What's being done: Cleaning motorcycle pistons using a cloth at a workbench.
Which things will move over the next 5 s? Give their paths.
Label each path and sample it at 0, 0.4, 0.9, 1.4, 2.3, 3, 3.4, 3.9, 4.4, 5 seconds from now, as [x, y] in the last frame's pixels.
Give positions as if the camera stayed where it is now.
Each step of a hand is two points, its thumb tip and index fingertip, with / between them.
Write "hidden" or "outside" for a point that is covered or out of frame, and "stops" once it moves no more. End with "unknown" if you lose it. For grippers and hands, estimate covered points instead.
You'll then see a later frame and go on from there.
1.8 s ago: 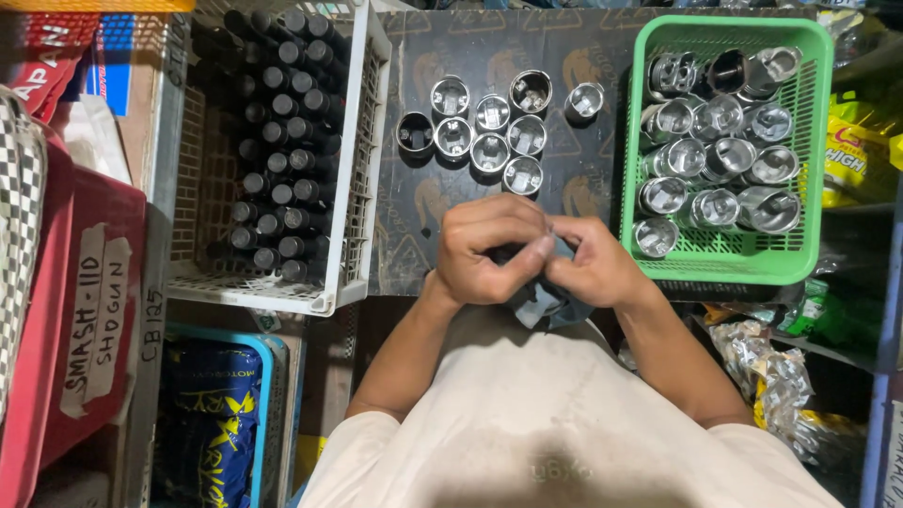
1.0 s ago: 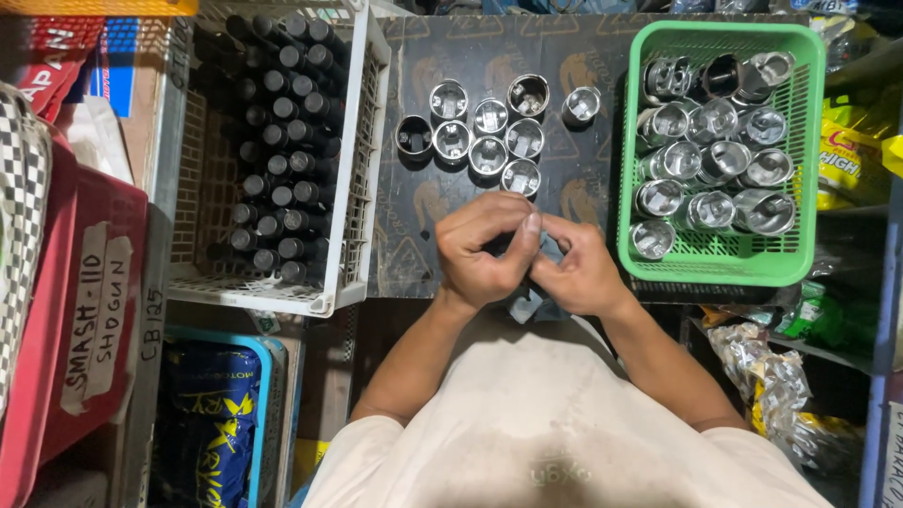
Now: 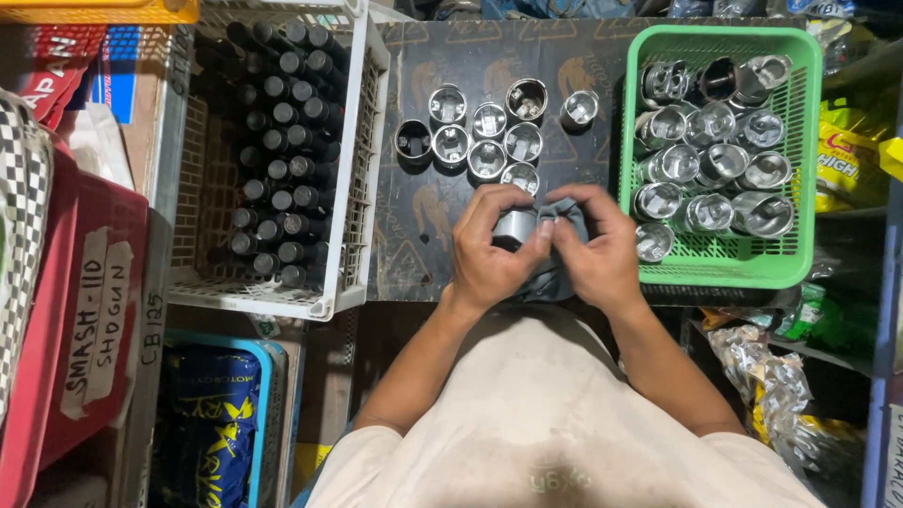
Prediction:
silver metal piston: [515, 229] [517, 232] [515, 215] [521, 217] [531, 216] [530, 212] [526, 208] [524, 217] [529, 227] [546, 210]
blue-grey cleaning cloth: [553, 254] [546, 219] [541, 199] [543, 199] [555, 186] [536, 185] [536, 178] [533, 186] [528, 188] [547, 168]
left hand: [552, 220]/[532, 200] [555, 224]/[529, 204] [525, 219]/[529, 187] [518, 202]/[532, 188] [539, 220]/[538, 185] [539, 206]/[543, 191] [536, 194]/[540, 185] [534, 205]/[540, 196] [528, 218]/[538, 202] [521, 208]/[547, 181]
right hand: [554, 223]/[547, 200] [544, 209]/[550, 204] [540, 206]/[535, 193] [556, 207]/[539, 199] [583, 178]/[544, 180] [571, 174]/[545, 187] [566, 174]/[549, 181] [567, 176]/[548, 192] [554, 184]/[543, 195] [577, 172]/[563, 170]

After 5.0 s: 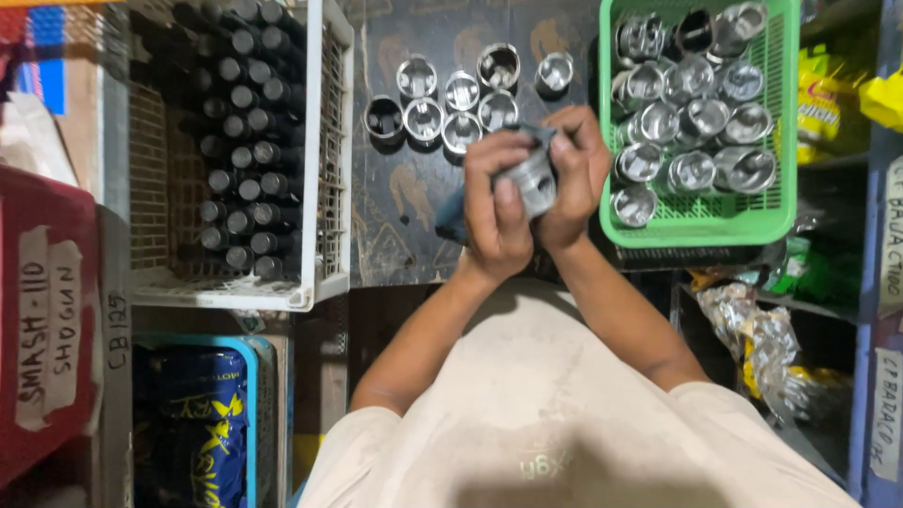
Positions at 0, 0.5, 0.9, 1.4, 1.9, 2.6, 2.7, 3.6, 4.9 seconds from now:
silver metal piston: [529, 185] [525, 175] [525, 175] [524, 175] [496, 170] [495, 156] [493, 149] [495, 158] [516, 193]
blue-grey cleaning cloth: [528, 141] [450, 180] [545, 138] [528, 133] [553, 158] [528, 210] [530, 205] [561, 136] [539, 190]
left hand: [503, 184]/[528, 154] [496, 179]/[521, 148] [558, 195]/[525, 133] [513, 165]/[524, 138] [467, 135]/[490, 135] [427, 138]/[495, 115] [504, 163]/[496, 111] [469, 138]/[494, 120] [542, 207]/[517, 163]
right hand: [559, 142]/[545, 142] [561, 138]/[548, 137] [577, 142]/[540, 138] [556, 140]/[545, 143] [597, 124]/[578, 134] [520, 182]/[535, 158] [520, 173]/[536, 154] [549, 217]/[553, 137] [541, 186]/[526, 169]

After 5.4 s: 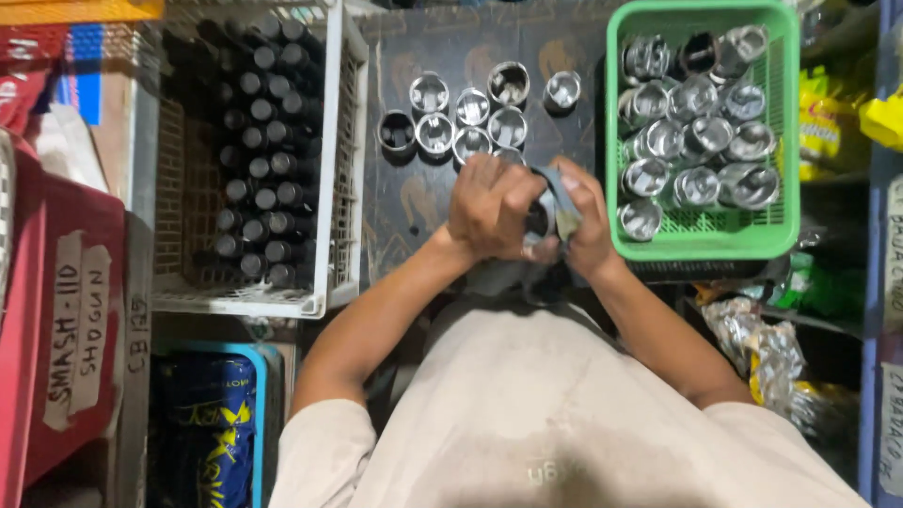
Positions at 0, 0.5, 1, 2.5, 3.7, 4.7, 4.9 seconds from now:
silver metal piston: [539, 216] [526, 211] hidden [500, 249] [511, 207] [511, 204] [519, 211]
blue-grey cleaning cloth: [559, 209] [552, 210] [520, 213] [515, 229] [533, 186] [536, 178] [554, 194]
left hand: [561, 251]/[540, 181] [530, 245]/[524, 188] [505, 181]/[526, 194] [493, 216]/[506, 219] [509, 166]/[518, 163] [497, 175]/[515, 167] [499, 181]/[518, 172]
right hand: [565, 179]/[546, 195] [551, 205]/[544, 190] [501, 235]/[521, 190] [523, 199]/[520, 222] [567, 149]/[537, 145] [560, 136]/[528, 148] [567, 145]/[543, 150]

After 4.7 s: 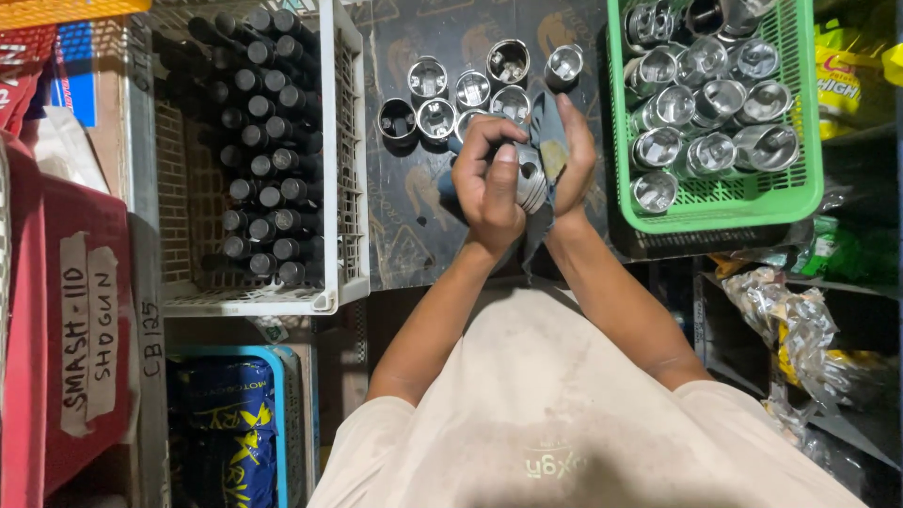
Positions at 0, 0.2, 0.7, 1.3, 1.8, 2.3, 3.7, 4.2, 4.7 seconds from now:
silver metal piston: [525, 178] [534, 184] [540, 182] [542, 180] [544, 183] [552, 188] [523, 173] [508, 154] [528, 147]
blue-grey cleaning cloth: [547, 152] [567, 168] [584, 181] [566, 175] [571, 172] [568, 180] [558, 141] [614, 157] [591, 177]
left hand: [509, 148]/[526, 139] [512, 153]/[530, 144] [514, 149]/[547, 143] [525, 141]/[557, 147] [523, 149]/[552, 148] [538, 171]/[550, 152] [534, 152]/[539, 142] [483, 124]/[513, 113] [535, 164]/[524, 115]
right hand: [570, 106]/[538, 121] [578, 115]/[553, 123] [633, 131]/[588, 163] [618, 154]/[567, 168] [629, 125]/[570, 163] [590, 134]/[556, 124] [600, 117]/[551, 157] [617, 94]/[624, 62] [558, 158]/[569, 119]

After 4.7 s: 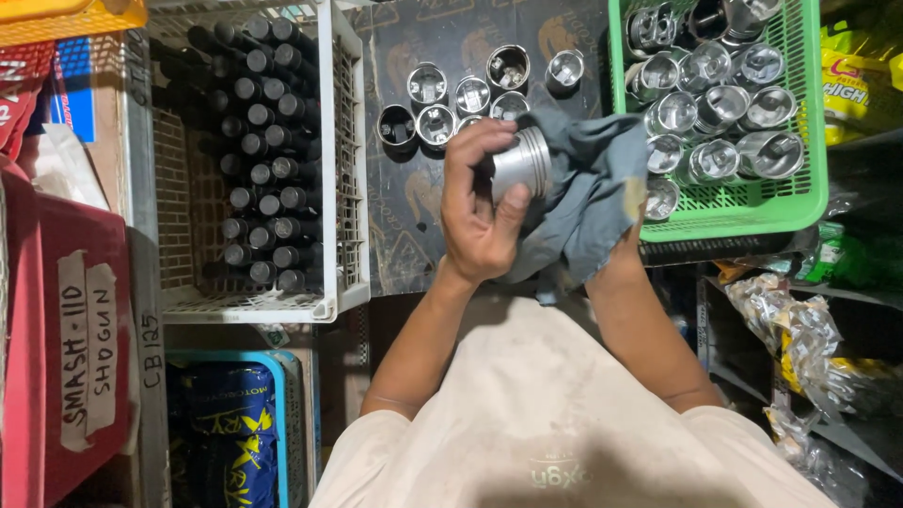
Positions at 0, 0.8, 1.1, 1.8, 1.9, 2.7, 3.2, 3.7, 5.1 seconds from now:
silver metal piston: [519, 165] [531, 180] [519, 177] [496, 157] [505, 168] [486, 219] [408, 215] [409, 202] [542, 238]
blue-grey cleaning cloth: [587, 190] [567, 210] [544, 220] [516, 162] [525, 152] [514, 244] [483, 252] [487, 231] [581, 231]
left hand: [526, 183]/[516, 133] [554, 214]/[526, 140] [523, 194]/[510, 151] [483, 150]/[515, 137] [497, 162]/[519, 144] [505, 248]/[489, 184] [448, 251]/[402, 180] [443, 231]/[423, 159] [565, 239]/[567, 204]
right hand: [553, 172]/[566, 131] [548, 199]/[548, 136] [548, 197]/[526, 148] [506, 177]/[505, 113] [537, 155]/[511, 117] [511, 226]/[495, 190] [489, 205]/[487, 191] [481, 258]/[499, 230] [587, 215]/[568, 223]

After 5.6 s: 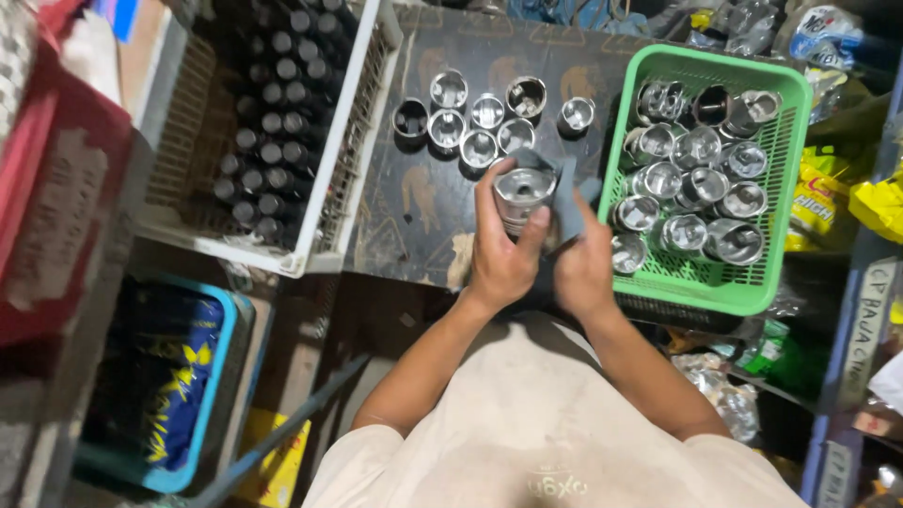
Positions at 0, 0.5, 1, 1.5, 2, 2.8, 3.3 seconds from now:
silver metal piston: [523, 196] [511, 178] [529, 180] [535, 205] [498, 219] [473, 198] [501, 209]
blue-grey cleaning cloth: [569, 205] [526, 204] [534, 214] [547, 240] [528, 260] [488, 224] [511, 239]
left hand: [552, 211]/[515, 163] [532, 203]/[500, 148] [545, 213]/[521, 157] [546, 223]/[557, 168] [497, 211]/[526, 190] [470, 186]/[497, 181] [502, 199]/[524, 191]
right hand: [551, 216]/[534, 207] [524, 229]/[545, 168] [535, 230]/[569, 171] [540, 256]/[544, 226] [540, 263]/[528, 244] [455, 262]/[467, 234] [486, 265]/[490, 229]

